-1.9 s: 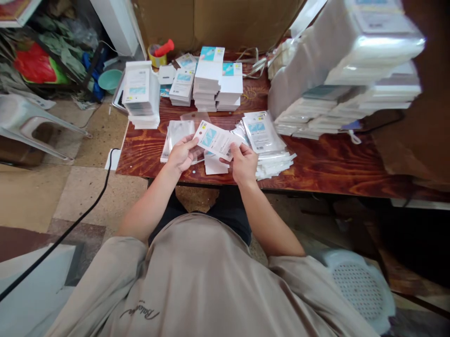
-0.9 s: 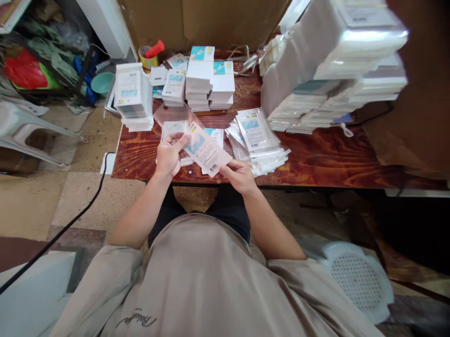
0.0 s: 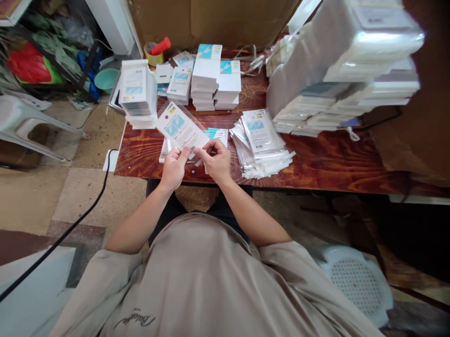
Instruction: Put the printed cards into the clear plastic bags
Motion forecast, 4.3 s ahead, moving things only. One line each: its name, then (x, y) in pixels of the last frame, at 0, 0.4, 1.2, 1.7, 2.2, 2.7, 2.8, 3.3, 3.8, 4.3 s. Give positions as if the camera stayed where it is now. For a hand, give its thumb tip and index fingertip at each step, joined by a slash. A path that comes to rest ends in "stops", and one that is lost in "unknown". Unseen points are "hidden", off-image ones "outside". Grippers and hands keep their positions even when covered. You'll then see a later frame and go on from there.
printed card: (182, 129) (233, 122) (264, 128) (264, 128) (264, 128) (264, 128) (264, 128) (264, 128) hidden hidden
clear plastic bag: (182, 129) (233, 122) (265, 131) (265, 131) (265, 131) (265, 131) (265, 131) (265, 131) hidden hidden
printed card: hidden (214, 157) (212, 155) (235, 142) (215, 157) (217, 142) (208, 141) (198, 135) (260, 129) (264, 132)
clear plastic bag: hidden (181, 141) (177, 140) (175, 138) (176, 132) (176, 124) (169, 125) (197, 135) (260, 129) (265, 135)
left hand: (192, 143)/(191, 148) (182, 142)/(174, 143) (170, 147)/(165, 144) (178, 133)/(172, 131) (187, 123)/(183, 133) (192, 127)/(189, 132) (191, 129)/(187, 133) (212, 147)/(206, 147) (175, 146)/(165, 140) (172, 142)/(159, 137)
right hand: (193, 146)/(206, 148) (240, 132)/(248, 123) (218, 169)/(216, 171) (248, 149)/(240, 151) (228, 156)/(225, 160) (231, 150)/(223, 152) (222, 151)/(216, 157) (211, 148)/(217, 136) (256, 140)/(260, 136) (218, 168)/(217, 170)

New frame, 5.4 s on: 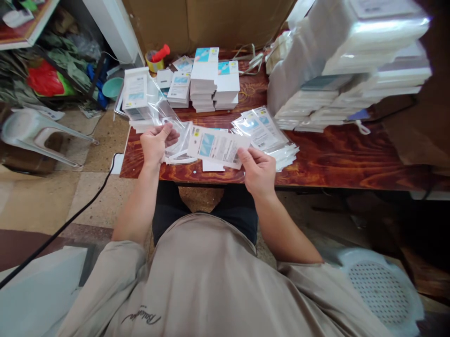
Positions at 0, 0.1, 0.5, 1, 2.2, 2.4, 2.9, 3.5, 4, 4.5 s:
printed card: (218, 147) (211, 154) (207, 141) (204, 134) (262, 129) (262, 129) (262, 129) hidden hidden hidden
clear plastic bag: (162, 114) (166, 120) (166, 122) (203, 134) (263, 131) (263, 131) (263, 131) hidden hidden hidden
printed card: hidden hidden hidden hidden (214, 148) (212, 145) (197, 142) (265, 123) (263, 128) (263, 128)
clear plastic bag: hidden hidden hidden hidden (172, 122) (174, 120) (191, 137) (265, 123) (264, 131) (264, 131)
clear plastic bag: hidden hidden hidden hidden hidden hidden hidden (179, 140) (178, 137) (169, 131)
left hand: (173, 119)/(170, 127) (178, 120)/(174, 129) (189, 128)/(186, 132) (216, 150)/(211, 149) (179, 123)/(176, 130) (186, 129)/(183, 134) (196, 142)/(194, 142) (177, 141)/(166, 136) (173, 144)/(165, 138) (172, 139)/(165, 134)
right hand: (240, 147)/(232, 155) (229, 152)/(224, 159) (223, 151)/(217, 156) (220, 142)/(224, 133) (236, 145)/(235, 150) (228, 143)/(228, 150) (209, 163)/(214, 154) (263, 130)/(276, 121) (213, 169)/(214, 166) (217, 170)/(216, 171)

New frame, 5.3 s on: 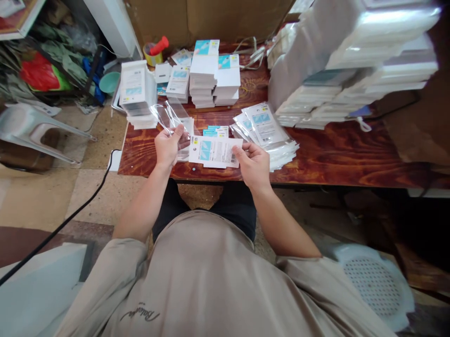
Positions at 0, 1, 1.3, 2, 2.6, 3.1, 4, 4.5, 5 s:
printed card: (215, 151) (194, 131) (252, 113) (263, 124) (263, 124) (263, 124) hidden hidden hidden
clear plastic bag: (171, 120) (193, 130) (252, 113) (264, 127) (264, 127) (264, 127) hidden hidden hidden
printed card: hidden hidden (215, 149) (214, 148) (220, 145) (208, 141) (257, 118) (263, 125) (263, 125)
clear plastic bag: hidden hidden (183, 137) (174, 127) (165, 115) (171, 118) (257, 118) (265, 127) (265, 127)
printed card: hidden hidden hidden hidden hidden hidden (215, 149) (211, 149) (228, 142)
clear plastic bag: hidden hidden hidden hidden hidden hidden (182, 137) (173, 125) (175, 128)
left hand: (184, 122)/(179, 130) (206, 140)/(200, 138) (189, 138)/(176, 138) unknown
right hand: (233, 145)/(236, 150) (205, 155)/(214, 144) (262, 121)/(269, 118) (217, 166)/(216, 165) (234, 142)/(236, 149) (224, 143)/(224, 151) (263, 126)/(271, 121) (213, 171)/(212, 166) (235, 146)/(232, 148)

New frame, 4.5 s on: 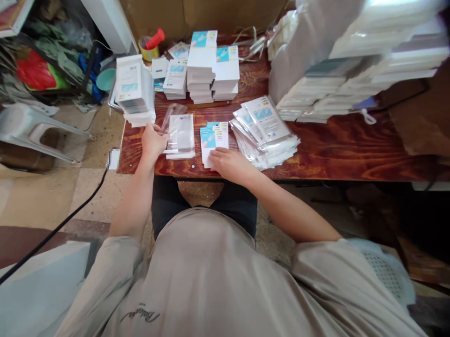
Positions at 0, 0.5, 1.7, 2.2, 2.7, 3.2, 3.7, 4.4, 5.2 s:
printed card: (211, 145) (227, 138) (198, 126) (260, 118) stops
clear plastic bag: (171, 122) (173, 125) (196, 125) (262, 121) stops
printed card: hidden hidden hidden (214, 145) (212, 143) (207, 152) (209, 139) (197, 141) (191, 135)
clear plastic bag: hidden hidden hidden (182, 135) (176, 127) (169, 118) (170, 117) (161, 118) (190, 135)
left hand: (168, 137)/(162, 131) (179, 122)/(174, 130) (197, 134)/(194, 142) (184, 144)/(170, 136) unknown
right hand: (213, 168)/(212, 163) (235, 142)/(232, 145) (218, 141)/(223, 132) (280, 131)/(292, 127) (216, 160)/(216, 161) (227, 145)/(228, 151) (226, 144)/(227, 150) (211, 152)/(212, 157) (203, 153)/(211, 156)

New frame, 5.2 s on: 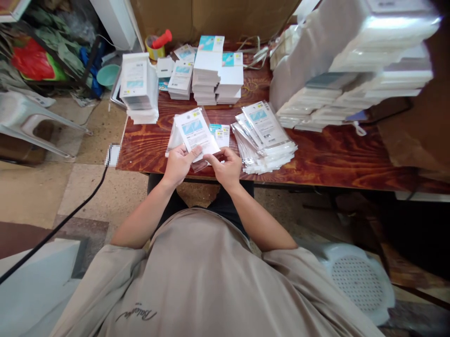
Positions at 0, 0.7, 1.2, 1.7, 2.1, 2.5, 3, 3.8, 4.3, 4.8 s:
printed card: (196, 134) (263, 118) (266, 122) (266, 122) (266, 122) (266, 122) (266, 122) hidden hidden hidden
clear plastic bag: (195, 134) (263, 119) (267, 125) (267, 125) (267, 125) (267, 125) (267, 125) hidden hidden hidden
printed card: hidden (214, 147) (214, 144) (225, 138) (211, 147) (200, 140) (212, 120) (267, 122) stops
clear plastic bag: hidden (184, 133) (178, 128) (172, 102) (178, 115) (173, 116) (212, 120) (268, 125) stops
left hand: (206, 146)/(202, 145) (180, 145)/(171, 138) (175, 132)/(172, 137) (176, 122)/(175, 127) (189, 123)/(185, 130) (195, 132)/(192, 131) (203, 140)/(194, 142) unknown
right hand: (205, 152)/(213, 156) (243, 140)/(248, 132) (218, 163)/(215, 162) (235, 146)/(232, 151) (226, 146)/(224, 154) (215, 157)/(214, 158) (238, 134)/(241, 125) (216, 163)/(216, 161) (227, 150)/(225, 154) (232, 142)/(225, 150)

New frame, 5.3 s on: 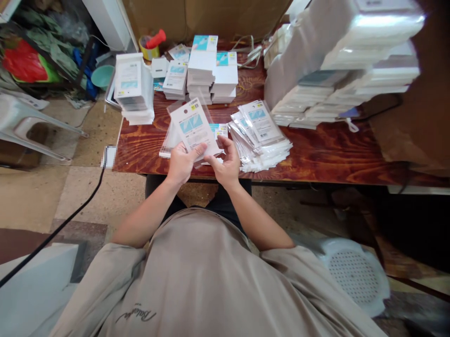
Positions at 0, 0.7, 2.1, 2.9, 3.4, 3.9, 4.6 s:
printed card: (195, 128) (259, 118) (261, 121) (261, 121) hidden hidden hidden
clear plastic bag: (194, 127) (260, 120) (262, 124) (262, 124) hidden hidden hidden
printed card: hidden (213, 147) (210, 150) (190, 131) (263, 120) stops
clear plastic bag: hidden (181, 135) (151, 106) (189, 130) (263, 120) (264, 124) (264, 124)
printed card: hidden hidden hidden hidden (215, 142) (214, 139) (204, 154)
clear plastic bag: hidden hidden hidden hidden (180, 134) (173, 115) (170, 111)
left hand: (206, 141)/(200, 138) (179, 143)/(168, 136) (163, 112)/(165, 120) (199, 136)/(194, 136) (178, 131)/(164, 126) (172, 120)/(169, 122) (178, 119)/(175, 129)
right hand: (205, 155)/(215, 140) (252, 133)/(260, 125) (228, 146)/(231, 152) (201, 155)/(209, 144) (280, 122)/(286, 120) (216, 158)/(215, 157) (225, 148)/(226, 154)

